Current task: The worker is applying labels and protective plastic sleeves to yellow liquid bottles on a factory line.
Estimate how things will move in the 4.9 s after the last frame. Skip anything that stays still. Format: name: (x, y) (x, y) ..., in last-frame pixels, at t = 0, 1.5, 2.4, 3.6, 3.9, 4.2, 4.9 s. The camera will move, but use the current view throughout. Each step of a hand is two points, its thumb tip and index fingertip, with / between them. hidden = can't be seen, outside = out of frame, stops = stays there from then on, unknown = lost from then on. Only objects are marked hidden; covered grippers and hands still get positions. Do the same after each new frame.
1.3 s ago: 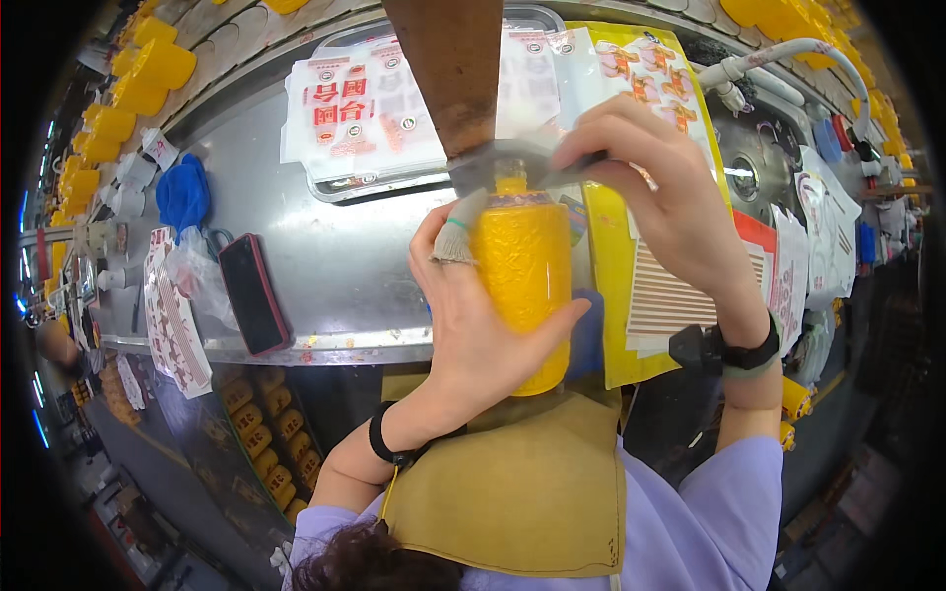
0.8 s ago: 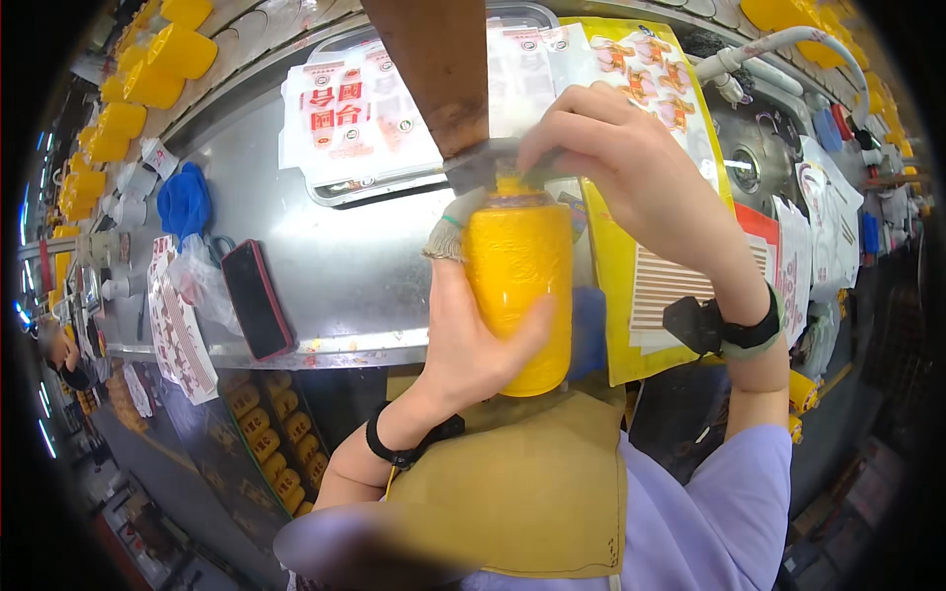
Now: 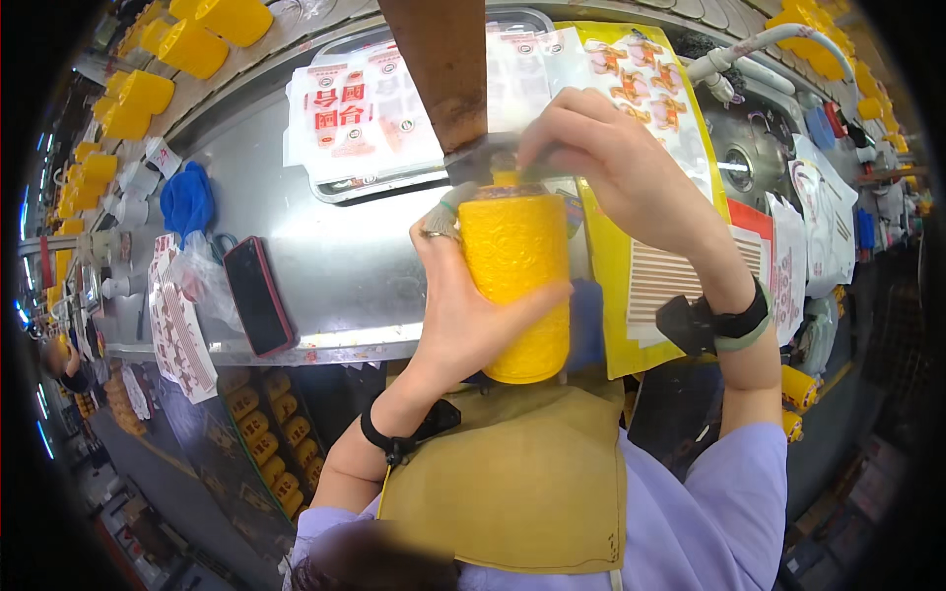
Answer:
yellow embossed bottle: (516, 281) (502, 269) (513, 271) (513, 266) (513, 262) (515, 271) (513, 277)
green and black squeegee: (538, 167) (667, 294) (686, 272) (694, 206) (706, 204) (706, 260) (617, 373)
thin gold decal strip: hidden hidden hidden (671, 201) (676, 183) (675, 229) (532, 362)
left hand: (548, 282)/(476, 187) (507, 233)/(471, 200) (541, 365)/(472, 257) (525, 342)/(453, 275) (515, 336)/(462, 275) (518, 342)/(474, 290) (513, 376)/(456, 281)
right hand: (564, 167)/(537, 165) (638, 290)/(664, 286) (655, 265)/(663, 256) (678, 202)/(678, 199) (685, 196)/(687, 193) (680, 247)/(686, 244) (563, 363)/(570, 360)

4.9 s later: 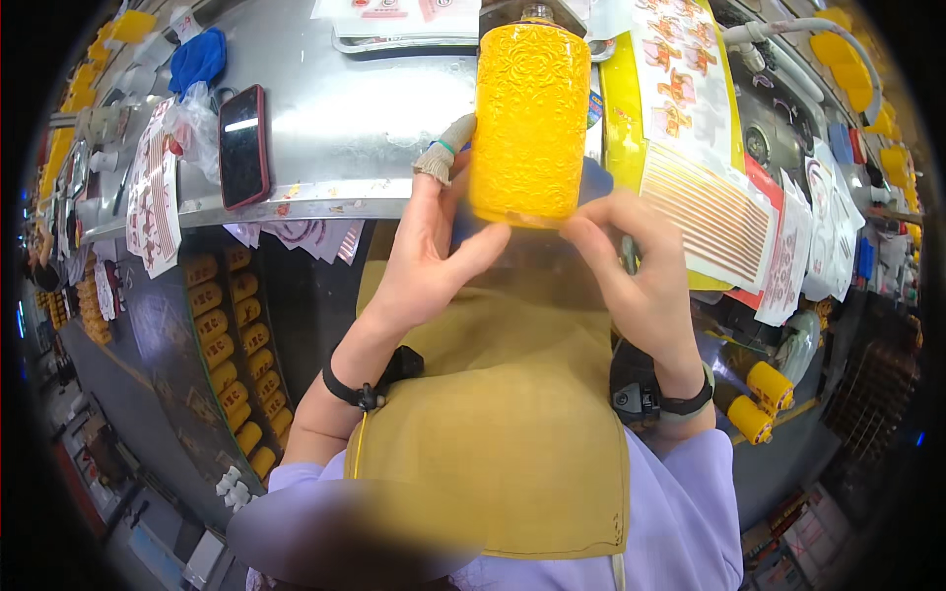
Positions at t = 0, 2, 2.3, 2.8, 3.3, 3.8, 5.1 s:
left hand: (508, 235)/(466, 121) (508, 223)/(484, 145) (506, 220)/(481, 134) (507, 222)/(476, 132) (517, 243)/(504, 228) (499, 222)/(511, 218) (502, 212)/(492, 204)

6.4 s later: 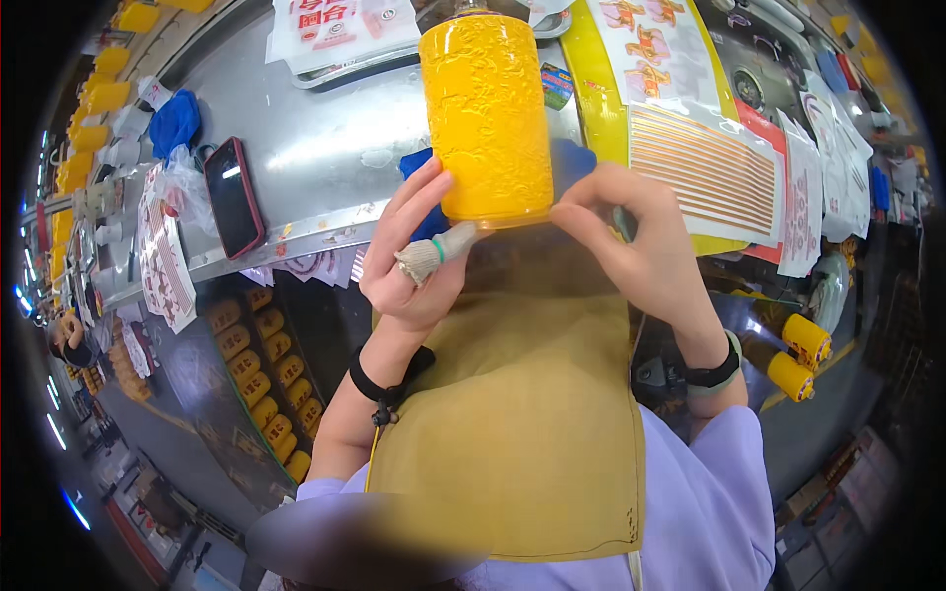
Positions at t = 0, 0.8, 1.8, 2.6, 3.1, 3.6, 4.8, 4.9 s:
green and black squeegee: hidden (623, 218) (616, 220) (611, 219) (595, 211) (610, 203) (655, 219) (676, 221)
left hand: (476, 217)/(473, 213) (472, 221)/(462, 221) (478, 215)/(478, 209) (478, 222)/(487, 218) (475, 213)/(473, 206) (476, 224)/(496, 219) (489, 213)/(502, 209) (477, 211)/(492, 205)

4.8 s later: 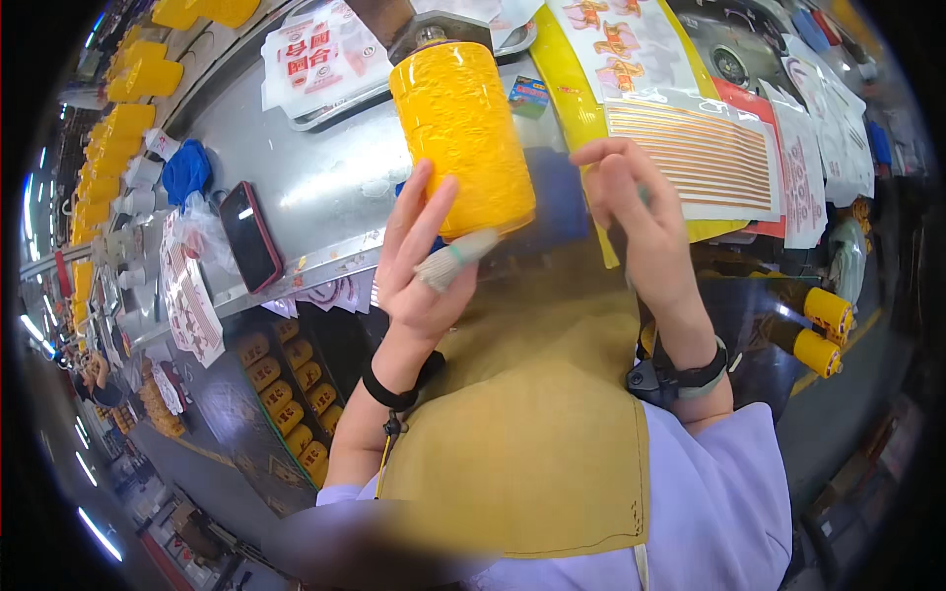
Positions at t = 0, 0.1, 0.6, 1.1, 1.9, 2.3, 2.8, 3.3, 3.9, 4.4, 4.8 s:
green and black squeegee: (633, 210) (655, 209) (650, 207) (634, 208) (653, 198) (638, 174) (649, 62) (636, 112) (637, 146) (636, 160) (622, 135)
thin gold decal strip: (508, 229) (504, 229) (508, 229) (505, 229) (504, 230) (489, 237) (493, 242) stops
left hand: (479, 226)/(487, 221) (467, 226)/(477, 219) (464, 222)/(452, 199) (498, 224)/(509, 209) (487, 233)/(494, 210) (500, 231)/(418, 153) (522, 238)/(416, 141) (332, 65)/(311, 48) (348, 49)/(345, 31) (351, 42)/(351, 31) (326, 41)/(309, 28)
right hand: (602, 161)/(576, 173) (637, 144)/(606, 156) (629, 142)/(600, 154) (608, 157)/(577, 166) (632, 143)/(598, 159) (592, 155)/(588, 158) (613, 58)/(610, 51) (601, 106)/(597, 93) (605, 139)/(604, 125) (601, 156)/(601, 139) (573, 132)/(567, 116)

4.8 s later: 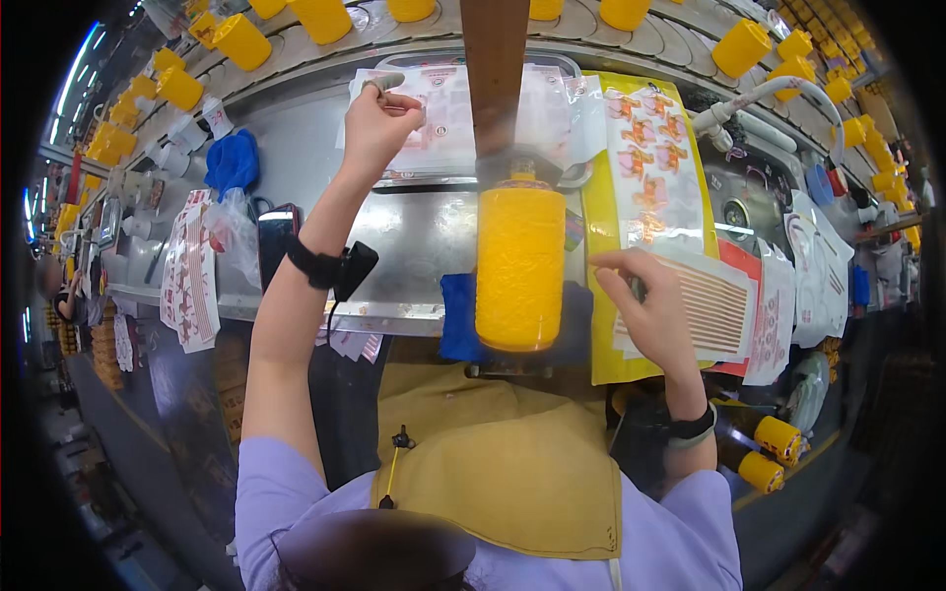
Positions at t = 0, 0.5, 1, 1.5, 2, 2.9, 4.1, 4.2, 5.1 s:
green and black squeegee: (637, 288) (606, 315) (647, 282) (601, 224) (585, 207) (598, 254) stops
clear decal with red characters: (417, 127) (557, 265) (575, 260) (534, 249) (528, 255) stops
left hand: (418, 111)/(405, 88) (546, 334)/(578, 287) (528, 342)/(484, 244) (537, 284)/(501, 213) unknown
right hand: (601, 278)/(599, 262) (565, 221)/(531, 246) (587, 266)/(583, 224) (549, 213)/(552, 185) (521, 204)/(543, 185) (542, 239)/(564, 200) (537, 247)/(564, 202) unknown

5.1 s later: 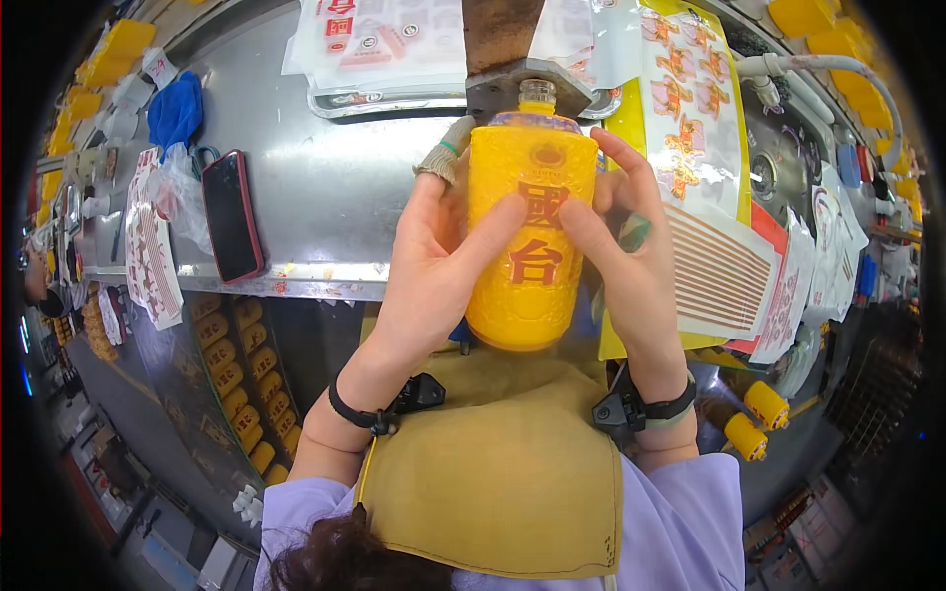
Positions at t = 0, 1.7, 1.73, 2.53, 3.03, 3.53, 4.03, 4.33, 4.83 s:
green and black squeegee: (633, 232) (634, 230) (634, 230) (633, 194) (640, 210) (638, 195) (630, 124) (542, 94) (620, 179)
left hand: (520, 201)/(479, 127) (521, 202)/(480, 128) (521, 201)/(480, 128) (538, 219)/(488, 127) (537, 208)/(495, 132) (526, 159)/(495, 113) (547, 216)/(478, 120) (546, 226)/(486, 132) (497, 194)/(474, 126)
right hand: (553, 210)/(591, 141) (556, 205)/(591, 140) (555, 206)/(591, 141) (544, 169)/(578, 137) (587, 152)/(597, 124) (554, 169)/(576, 142) (645, 130)/(645, 66) (585, 112)/(541, 76) (633, 136)/(607, 128)

